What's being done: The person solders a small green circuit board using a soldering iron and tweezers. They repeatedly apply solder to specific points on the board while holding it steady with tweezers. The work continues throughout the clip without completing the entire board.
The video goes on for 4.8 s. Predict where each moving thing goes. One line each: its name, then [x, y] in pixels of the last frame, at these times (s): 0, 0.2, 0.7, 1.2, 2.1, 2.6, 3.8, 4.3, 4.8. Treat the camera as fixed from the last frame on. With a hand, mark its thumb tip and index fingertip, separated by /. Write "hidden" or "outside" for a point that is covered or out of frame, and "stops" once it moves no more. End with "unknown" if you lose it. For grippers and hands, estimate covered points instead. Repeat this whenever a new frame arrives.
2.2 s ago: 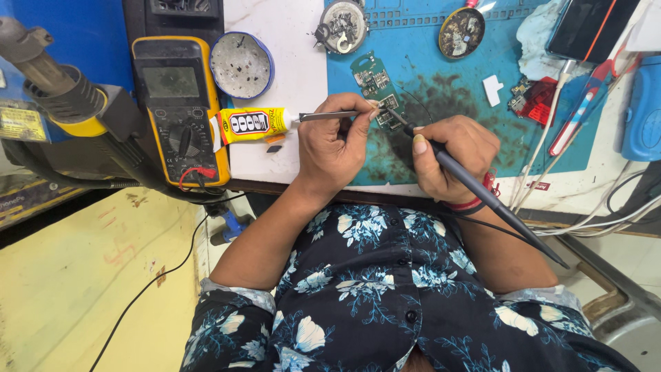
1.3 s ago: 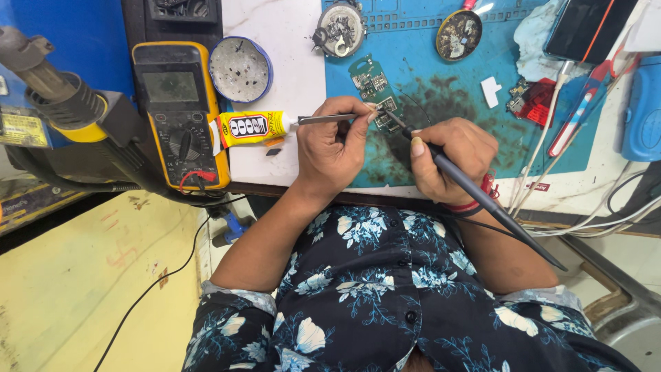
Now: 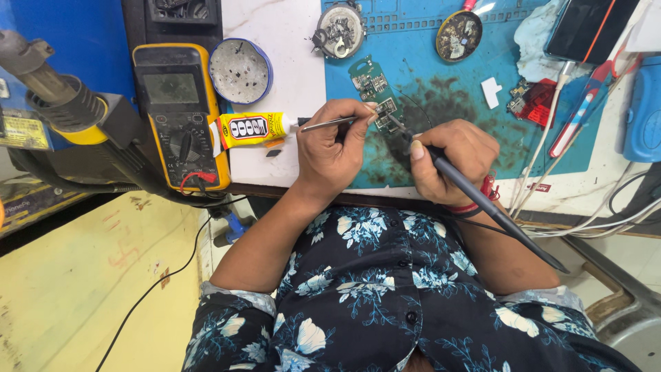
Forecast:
black and grey soldering iron: [455, 176] [455, 175] [453, 176] [452, 176] [450, 175] [446, 172] [455, 140] [434, 124] [454, 91]
metal tweezers: [337, 122] [338, 122] [337, 123] [337, 123] [336, 121] [332, 117] [329, 96] [327, 83] [331, 100]
left hand: [369, 115]/[366, 111] [369, 115]/[366, 111] [369, 115]/[366, 111] [370, 115]/[365, 111] [368, 114]/[365, 110] [366, 112]/[359, 109] [364, 96]/[355, 93] [363, 79]/[353, 75] [359, 96]/[351, 91]
right hand: [415, 140]/[424, 140] [415, 138]/[424, 140] [415, 140]/[422, 140] [414, 140]/[422, 140] [414, 139]/[420, 139] [414, 138]/[418, 140] [427, 109]/[432, 106] [408, 94]/[423, 84] [421, 59]/[436, 48]

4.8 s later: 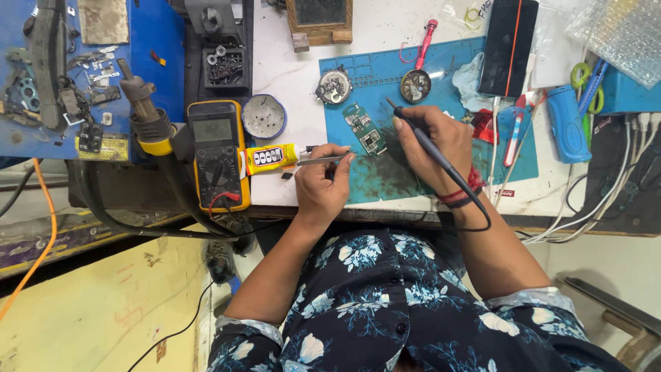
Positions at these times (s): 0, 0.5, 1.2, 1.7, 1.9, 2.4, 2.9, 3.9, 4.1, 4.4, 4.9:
black and grey soldering iron: [427, 143] [454, 126] [436, 176] [432, 188] [430, 190] [433, 192] [433, 192] [433, 187] [433, 183] stops
metal tweezers: [328, 159] [343, 159] [324, 138] [334, 147] [337, 149] [338, 149] [338, 150] [332, 147] [328, 162] [235, 163] [245, 144]
left hand: [351, 155]/[344, 151] [364, 158]/[358, 151] [350, 136]/[346, 131] [357, 146]/[353, 142] [360, 147]/[354, 142] [362, 148]/[356, 144] [362, 148]/[356, 144] [359, 145]/[353, 141] [354, 157]/[349, 144] [259, 141]/[249, 133] [266, 131]/[261, 126]
right hand: [397, 120]/[407, 112] [419, 113]/[427, 109] [405, 156]/[409, 158] [399, 167]/[405, 170] [397, 169]/[403, 171] [398, 170]/[404, 171] [399, 170]/[406, 172] [398, 164]/[404, 167] [400, 161]/[405, 162] [397, 162]/[402, 163] [395, 162]/[400, 161]

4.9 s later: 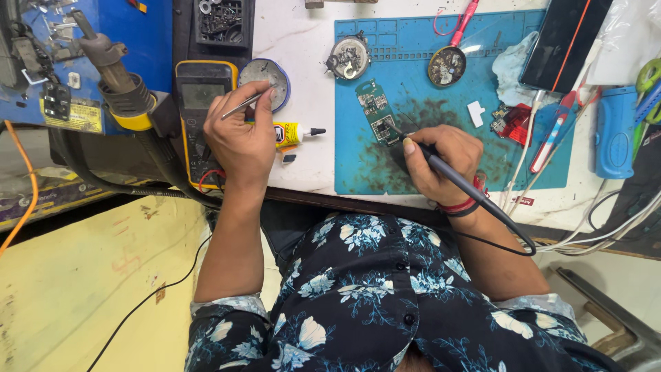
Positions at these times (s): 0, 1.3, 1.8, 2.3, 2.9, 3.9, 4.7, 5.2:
black and grey soldering iron: [442, 166] [450, 161] [449, 164] [447, 168] [445, 169] [444, 173] [440, 180] [440, 180]
metal tweezers: [246, 103] [342, 127] stops
left hand: [270, 90]/[265, 84] [370, 125]/[364, 122] stops
right hand: [409, 139]/[414, 139] [417, 141]/[422, 144] [415, 143]/[419, 144] [414, 145]/[419, 146] [410, 145]/[417, 147] [411, 146]/[418, 148] [408, 150]/[414, 153] [407, 151]/[414, 154]

